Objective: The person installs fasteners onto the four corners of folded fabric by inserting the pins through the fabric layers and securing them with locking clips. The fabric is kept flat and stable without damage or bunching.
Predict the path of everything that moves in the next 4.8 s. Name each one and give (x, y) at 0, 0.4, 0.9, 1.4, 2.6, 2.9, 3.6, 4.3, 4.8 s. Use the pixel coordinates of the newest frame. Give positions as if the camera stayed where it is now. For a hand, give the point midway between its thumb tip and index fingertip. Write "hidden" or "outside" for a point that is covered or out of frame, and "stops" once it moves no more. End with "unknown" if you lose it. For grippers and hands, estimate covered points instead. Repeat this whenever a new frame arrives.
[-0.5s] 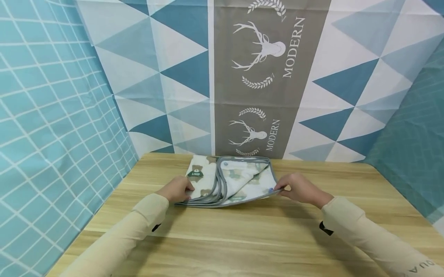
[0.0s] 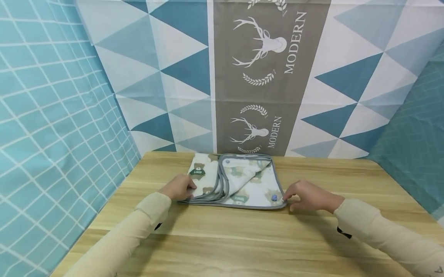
right hand: (283, 205) (254, 171) (224, 159) (222, 158) (271, 181) (276, 187) (234, 164) (226, 161) (241, 158)

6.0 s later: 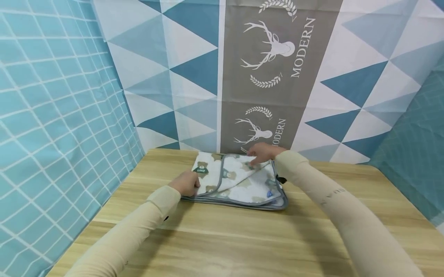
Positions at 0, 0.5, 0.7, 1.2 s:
right hand: (245, 162) (225, 158) (226, 160) (233, 157)

